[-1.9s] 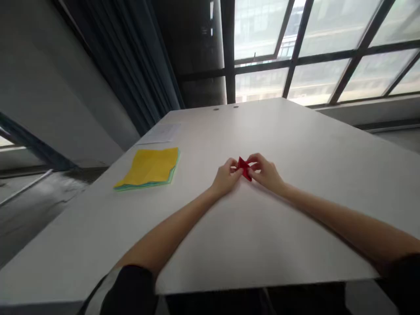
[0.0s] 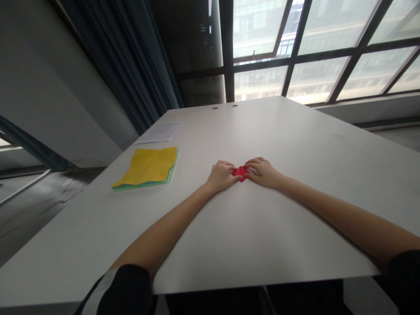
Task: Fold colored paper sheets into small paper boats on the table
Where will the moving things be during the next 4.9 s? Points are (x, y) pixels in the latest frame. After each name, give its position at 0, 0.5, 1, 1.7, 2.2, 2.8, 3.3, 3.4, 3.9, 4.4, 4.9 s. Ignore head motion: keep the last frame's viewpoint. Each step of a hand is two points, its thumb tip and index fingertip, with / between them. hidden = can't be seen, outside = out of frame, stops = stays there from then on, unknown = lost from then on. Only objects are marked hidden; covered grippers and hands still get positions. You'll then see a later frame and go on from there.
red paper boat: (241, 173) (244, 172) (244, 173) (243, 166) (242, 161) (245, 171) (248, 168) (248, 167) (248, 170) (239, 161) (248, 170)
left hand: (242, 178)/(238, 171) (243, 168)/(242, 166) (242, 166)/(244, 166) (235, 158)/(236, 156) (240, 161)/(241, 160) (246, 169)/(246, 170) (247, 168)/(245, 170) (246, 168)/(244, 170) (247, 168)/(245, 170) (237, 160)/(235, 161) (237, 161)/(233, 155)
right hand: (246, 175)/(243, 168) (246, 164)/(246, 163) (246, 165)/(244, 163) (248, 160)/(248, 162) (246, 159)/(246, 162) (247, 158)/(247, 161) (248, 156)/(250, 162) (250, 156)/(252, 161) (248, 157)/(250, 162) (243, 164)/(244, 163) (252, 167)/(250, 169)

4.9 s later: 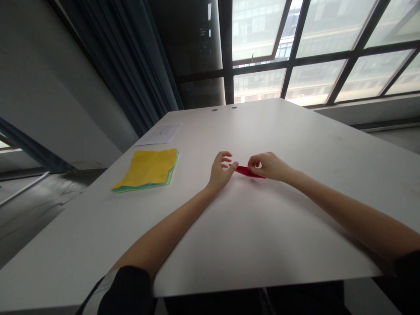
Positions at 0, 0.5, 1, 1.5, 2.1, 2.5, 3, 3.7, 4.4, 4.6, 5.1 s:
red paper boat: (248, 171) (247, 176) (247, 177) (248, 177) (254, 160) (271, 140) stops
left hand: (237, 163)/(233, 156) (236, 173)/(241, 172) (239, 175)/(242, 175) (246, 180)/(242, 175) (244, 183)/(234, 160) (242, 183)/(233, 164) (242, 183)/(234, 164) unknown
right hand: (252, 168)/(250, 171) (253, 172)/(251, 175) (252, 180)/(251, 177) (251, 176)/(249, 177) (260, 155)/(258, 156) (276, 136)/(274, 137) (278, 137)/(276, 138) (277, 136)/(275, 135) (249, 172)/(243, 164) stops

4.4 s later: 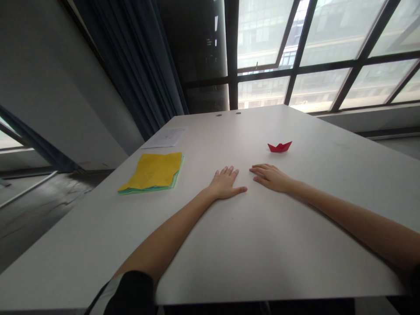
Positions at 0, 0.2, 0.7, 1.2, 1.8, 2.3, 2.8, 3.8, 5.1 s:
yellow paper sheet: (154, 171) (154, 171) (152, 169) (179, 167) (219, 165) (245, 174) (249, 174) (247, 170) (249, 183)
left hand: (246, 190)/(239, 171) (225, 174)/(224, 162) (174, 177)/(164, 175) unknown

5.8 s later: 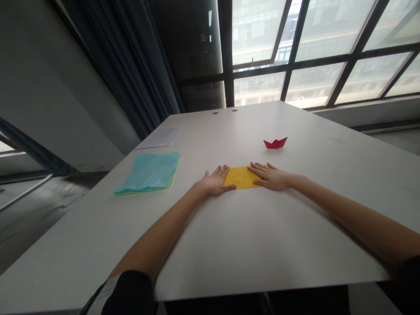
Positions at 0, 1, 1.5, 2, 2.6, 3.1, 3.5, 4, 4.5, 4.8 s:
yellow paper sheet: (242, 178) (241, 177) (244, 174) (246, 171) (246, 175) (243, 169) (244, 175) (244, 180) (244, 182) (242, 177)
right hand: (254, 182)/(247, 167) (248, 188)/(245, 184) (252, 174)/(251, 177) (262, 153)/(262, 158) (262, 167)/(262, 161) (263, 168)/(263, 165) (263, 167)/(264, 167) (268, 166)/(260, 171) (249, 179)/(243, 174) (247, 182)/(241, 170)

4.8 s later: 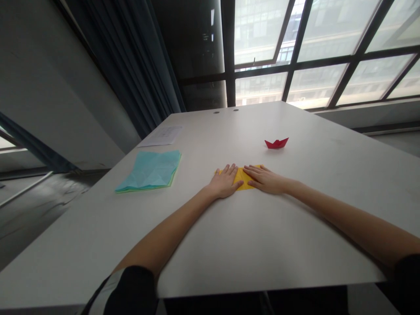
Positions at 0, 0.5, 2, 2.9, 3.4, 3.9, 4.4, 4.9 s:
left hand: (244, 181)/(240, 167) (233, 190)/(227, 167) (223, 183)/(218, 163) (216, 175)/(217, 168) (211, 169)/(215, 170) (222, 170)/(224, 172) (242, 181)/(239, 171) (244, 189)/(233, 168)
right hand: (248, 183)/(242, 170) (256, 188)/(247, 168) (263, 155)/(260, 157) (269, 169)/(270, 167) (273, 167)/(271, 167) (267, 169)/(259, 170) (250, 183)/(245, 173) (255, 192)/(249, 168)

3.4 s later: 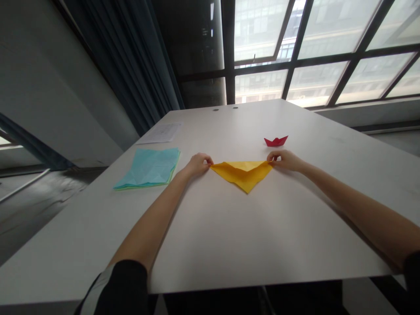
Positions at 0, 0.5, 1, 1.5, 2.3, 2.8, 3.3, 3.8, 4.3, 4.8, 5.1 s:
yellow paper sheet: (244, 173) (243, 175) (244, 176) (244, 176) (241, 178) (240, 177) (246, 165) (246, 169) stops
left hand: (209, 165)/(213, 166) (220, 166)/(222, 168) (240, 177)/(237, 167) (242, 184)/(231, 164) unknown
right hand: (271, 163)/(269, 163) (265, 165)/(257, 166) (248, 179)/(243, 168) (252, 188)/(247, 164) (258, 182)/(249, 170) (256, 171)/(250, 171) (261, 153)/(262, 153) (264, 161)/(264, 145) (264, 168)/(262, 153) (265, 165)/(263, 159) (267, 164)/(266, 162)

